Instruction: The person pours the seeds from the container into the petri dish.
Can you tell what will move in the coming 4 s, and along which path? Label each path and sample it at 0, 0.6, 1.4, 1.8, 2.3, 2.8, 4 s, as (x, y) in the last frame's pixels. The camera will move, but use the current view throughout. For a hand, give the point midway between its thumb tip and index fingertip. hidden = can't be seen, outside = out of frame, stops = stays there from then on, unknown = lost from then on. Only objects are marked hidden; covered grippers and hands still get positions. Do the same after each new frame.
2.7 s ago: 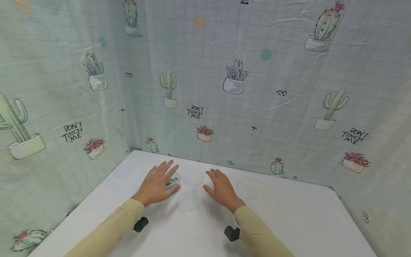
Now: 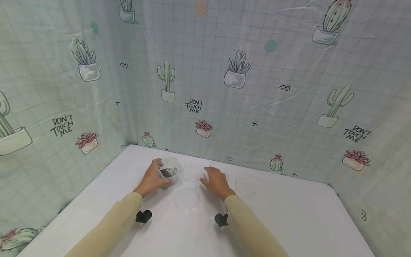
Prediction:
clear plastic seed container: (169, 171) (172, 168) (177, 165) (180, 164) (182, 165) (184, 165) (186, 165)
left hand: (164, 170) (168, 167) (172, 163) (176, 162) (179, 161) (180, 161) (183, 162)

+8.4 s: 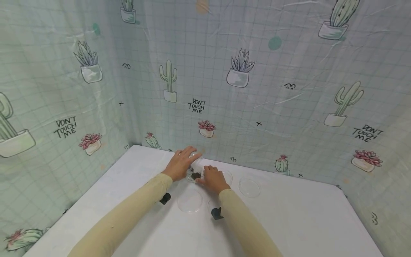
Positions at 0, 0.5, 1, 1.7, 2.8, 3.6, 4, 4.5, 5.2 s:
clear plastic seed container: (194, 166) (192, 165) (184, 163) (175, 165) (167, 171) stops
clear petri dish lid: (190, 201) (190, 201) (190, 201) (190, 201) (189, 200) (189, 199) (191, 194) (191, 187) (193, 183)
left hand: (193, 162) (188, 160) (181, 160) (171, 163) (161, 170) stops
right hand: (199, 175) (198, 173) (198, 175) (201, 179) (187, 200) (186, 200) (188, 192) (190, 187) unknown

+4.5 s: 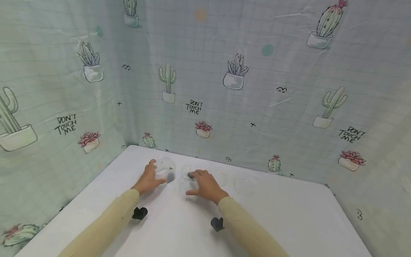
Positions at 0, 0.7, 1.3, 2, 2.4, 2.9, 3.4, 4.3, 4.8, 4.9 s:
clear petri dish lid: (188, 186) (190, 181) (191, 178) (191, 174) stops

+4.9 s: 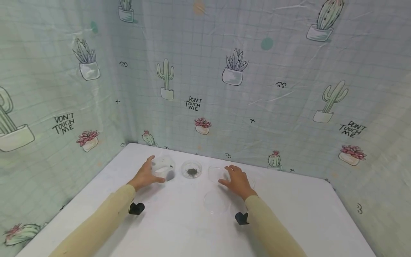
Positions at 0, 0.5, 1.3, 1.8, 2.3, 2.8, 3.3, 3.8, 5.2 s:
clear plastic seed container: (164, 168) (164, 168) (164, 168) (167, 164) (179, 160) (189, 159) (199, 158) (204, 157) (208, 159)
left hand: (157, 167) (157, 165) (158, 166) (161, 162) (174, 158) (185, 157) (195, 155) (200, 155) (207, 155)

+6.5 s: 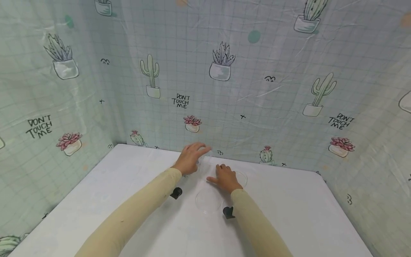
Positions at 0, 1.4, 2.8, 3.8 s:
clear plastic seed container: (204, 161) (207, 162) (203, 161) (190, 157)
left hand: (203, 156) (206, 159) (200, 155) (187, 154)

